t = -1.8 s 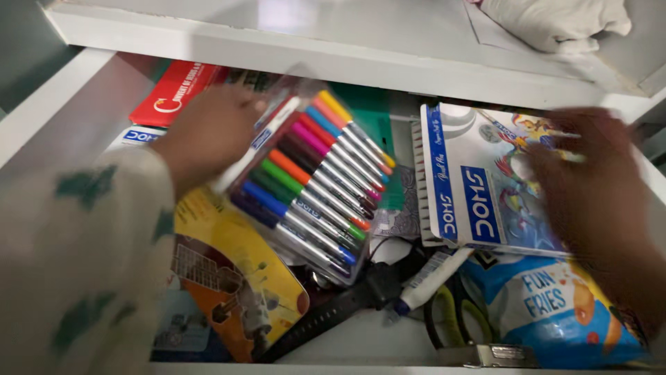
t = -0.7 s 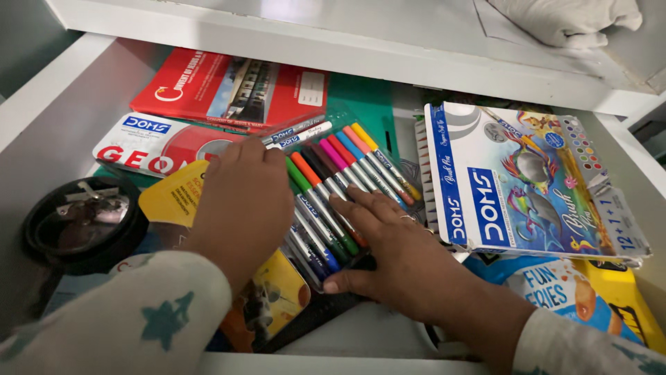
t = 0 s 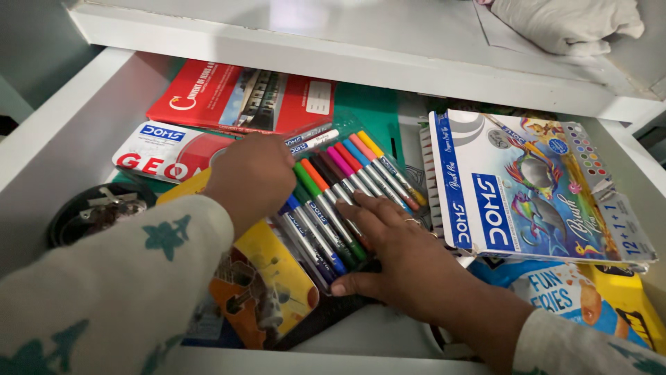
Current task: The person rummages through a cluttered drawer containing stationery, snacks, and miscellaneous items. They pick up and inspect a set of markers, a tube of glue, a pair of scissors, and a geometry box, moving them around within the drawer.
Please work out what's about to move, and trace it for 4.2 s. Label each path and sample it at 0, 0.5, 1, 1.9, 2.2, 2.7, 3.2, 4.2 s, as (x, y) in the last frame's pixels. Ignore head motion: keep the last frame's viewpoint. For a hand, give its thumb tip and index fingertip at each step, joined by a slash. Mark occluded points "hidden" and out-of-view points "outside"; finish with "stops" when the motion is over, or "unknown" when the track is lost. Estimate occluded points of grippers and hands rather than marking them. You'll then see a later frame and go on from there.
clear plastic marker tray: (339, 208) (340, 206) (338, 202) (336, 204) (335, 204) (337, 203) (334, 203) (320, 200)
light green marker: (330, 211) (330, 211) (330, 211) (323, 213) (323, 227) (323, 227) (313, 239) (421, 189)
royal blue marker: (313, 231) (313, 231) (313, 231) (312, 233) (317, 235) (319, 238) (347, 217) (404, 175)
dark purple marker: (304, 240) (304, 240) (304, 240) (304, 240) (304, 245) (314, 243) (306, 244) (396, 172)
left hand: (280, 169)/(284, 163) (292, 179)/(295, 162) (286, 192)/(289, 169) (284, 224)/(282, 193) (280, 241)/(285, 204) (282, 245)/(269, 210) (272, 252)/(290, 214) (259, 137)/(240, 130)
right hand: (335, 294)/(335, 201) (336, 293)/(337, 201) (329, 292)/(338, 201) (328, 293)/(335, 203) (333, 297)/(337, 203) (329, 292)/(337, 199) (332, 291)/(338, 200) (384, 190)/(400, 187)

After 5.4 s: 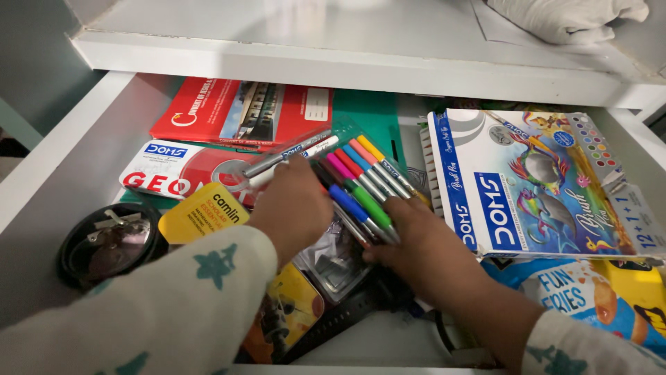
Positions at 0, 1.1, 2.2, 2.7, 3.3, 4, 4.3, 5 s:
light green marker: (383, 223) (387, 220) (434, 212) (421, 220) (421, 213) (391, 215) (391, 213) (397, 212)
royal blue marker: (366, 220) (371, 219) (418, 207) (411, 225) (409, 218) (380, 222) (379, 220) (386, 220)
orange marker: hidden (339, 190) (406, 217) (409, 247) (404, 236) (357, 211) (358, 211) (366, 212)
black marker: hidden (350, 183) hidden (406, 191) (403, 187) (359, 188) (355, 186) (361, 183)
maroon marker: (354, 196) (354, 196) (354, 196) (354, 196) (359, 180) (279, 235) (287, 234) (298, 245)
left hand: (309, 206)/(305, 202) (346, 163)/(339, 162) (329, 161)/(328, 160) (319, 171)/(327, 175) (342, 159)/(340, 173) (275, 199)/(270, 192) (279, 196)/(266, 180) (308, 261)/(280, 201)
right hand: (369, 255)/(384, 216) (368, 252)/(385, 210) (391, 202)/(398, 207) (394, 229)/(406, 215) (390, 221)/(406, 209) (345, 224)/(367, 206) (346, 224)/(369, 205) (353, 223)/(381, 203)

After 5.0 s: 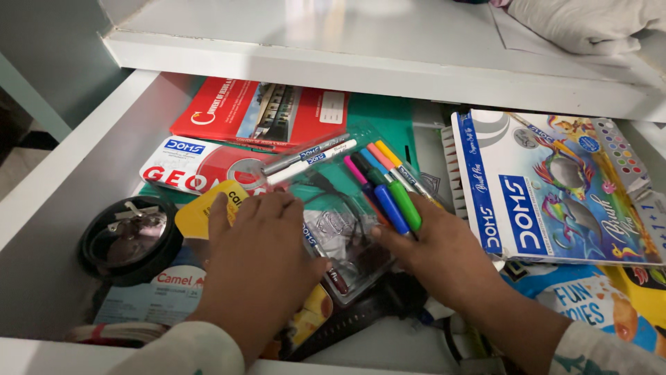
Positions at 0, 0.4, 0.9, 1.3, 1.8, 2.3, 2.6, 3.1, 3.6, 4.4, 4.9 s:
light green marker: (413, 221) (438, 229) (412, 253) (427, 242) (428, 242) (429, 238) (418, 242) (405, 236) (425, 240) stops
royal blue marker: (402, 228) (423, 235) (397, 255) (412, 241) (413, 243) (414, 239) (403, 247) (391, 241) (410, 234) stops
dark green marker: hidden (411, 211) (384, 225) (412, 217) (413, 217) (416, 215) (399, 223) hidden hidden (403, 222) (407, 224)
dark purple marker: hidden (405, 216) (376, 233) (401, 228) (402, 228) (403, 225) (387, 228) (377, 231) (397, 227) stops
orange marker: (383, 219) (400, 239) (351, 240) (320, 227) (331, 245) (333, 239) (338, 247) stops
black marker: (379, 191) (396, 198) (362, 210) (396, 197) (397, 196) (399, 194) (380, 196) (323, 202) (313, 198) (342, 229) (341, 230)
maroon marker: (317, 248) (333, 264) stops
left hand: (322, 265)/(297, 204) (312, 200)/(289, 171) (335, 196)/(327, 220) (311, 194)/(298, 178) (340, 250)/(310, 197) (341, 268)/(311, 191) (342, 209)/(323, 160) (295, 171)/(274, 156) (311, 188)/(275, 150) (350, 250)/(329, 178) (352, 235)/(326, 169)
right hand: (368, 229)/(397, 211) (385, 199)/(374, 208) (354, 227)/(342, 226) (382, 208)/(379, 207) (382, 207)/(379, 210) (385, 204)/(383, 209) (367, 217)/(367, 218) (352, 229)/(362, 232) (374, 212)/(379, 216) (370, 214)/(379, 221) (379, 207)/(387, 219)

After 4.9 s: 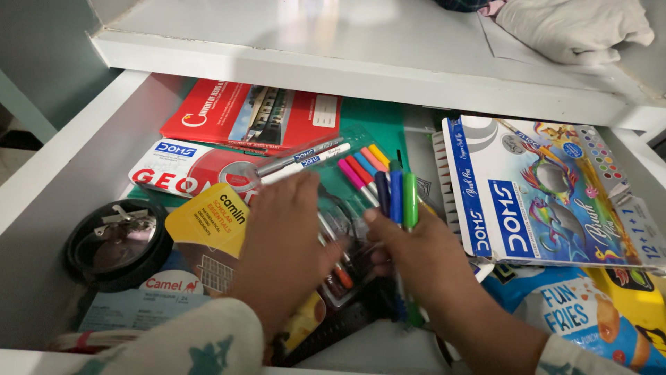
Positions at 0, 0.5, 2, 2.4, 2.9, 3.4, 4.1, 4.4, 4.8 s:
light green marker: (412, 242) (394, 238) (398, 241) (402, 235) (393, 236) (404, 240) (397, 225) stops
royal blue marker: (399, 242) (384, 251) (391, 251) (393, 245) (382, 235) (394, 242) (388, 228) (386, 230) (375, 226)
dark green marker: (396, 226) (371, 238) (379, 245) (379, 232) (357, 227) (345, 222) (358, 227) (355, 229) (351, 225)
dark purple marker: (386, 231) (354, 220) (343, 230) stops
left hand: (341, 238)/(315, 172) (351, 209)/(340, 178) (318, 225)/(330, 204) (324, 225)/(330, 195) (331, 211)/(335, 193) (307, 207)/(298, 167) (333, 239)/(350, 209) (334, 245)/(350, 209) (342, 234)/(346, 203)
right hand: (368, 210)/(376, 222) (355, 222)/(347, 223) (361, 256)/(381, 248) (356, 240)/(375, 248) (355, 230)/(357, 236) (364, 243)/(372, 241) (362, 242)/(376, 230) (361, 241)/(376, 232) (363, 224)/(377, 225)

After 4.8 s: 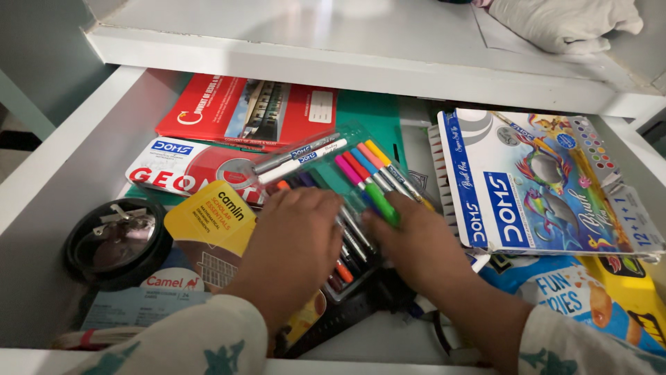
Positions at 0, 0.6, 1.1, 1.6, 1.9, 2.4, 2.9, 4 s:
light green marker: (394, 221) (383, 219) (409, 216) (404, 219) (406, 220) (428, 222) (371, 216) (362, 200)
royal blue marker: (372, 220) (355, 213) (353, 198) (354, 202) stops
left hand: (339, 228)/(343, 196) (318, 186)/(324, 181) (301, 189)/(296, 158) (334, 242)/(357, 203) (332, 242)/(354, 205) (339, 227)/(348, 193) (355, 207)/(341, 191) (340, 229)/(353, 192)
right hand: (360, 217)/(374, 218) (353, 216)/(360, 223) (365, 222)/(380, 221) (365, 226)/(380, 222) (370, 228)/(383, 228) (424, 184)/(398, 183) (357, 225)/(354, 207) (378, 224)/(380, 205)

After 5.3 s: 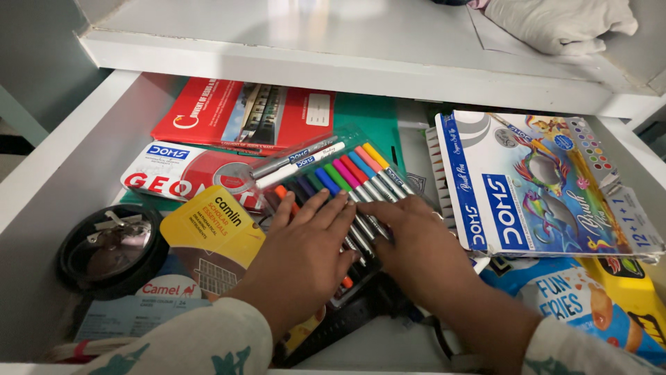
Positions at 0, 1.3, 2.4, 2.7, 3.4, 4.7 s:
clear plastic marker tray: (334, 215) (336, 217) (332, 213) (328, 216) (329, 218) (351, 212)
light blue marker: (381, 186) (381, 186) (355, 238) (389, 270) (425, 285) (425, 285)
bunch of pink, red, peach and yellow markers: (381, 187) (384, 192) (378, 185) (385, 179) (390, 183) (483, 189)
left hand: (355, 257)/(349, 208) (353, 259)/(349, 211) (346, 255)/(347, 207) (347, 258)/(344, 208) (350, 259)/(346, 209) (395, 240)/(404, 202)
right hand: (383, 240)/(363, 204) (390, 244)/(420, 227) (382, 224)/(398, 215) (395, 197)/(398, 223) (413, 212)/(423, 191) (454, 183)/(454, 209)

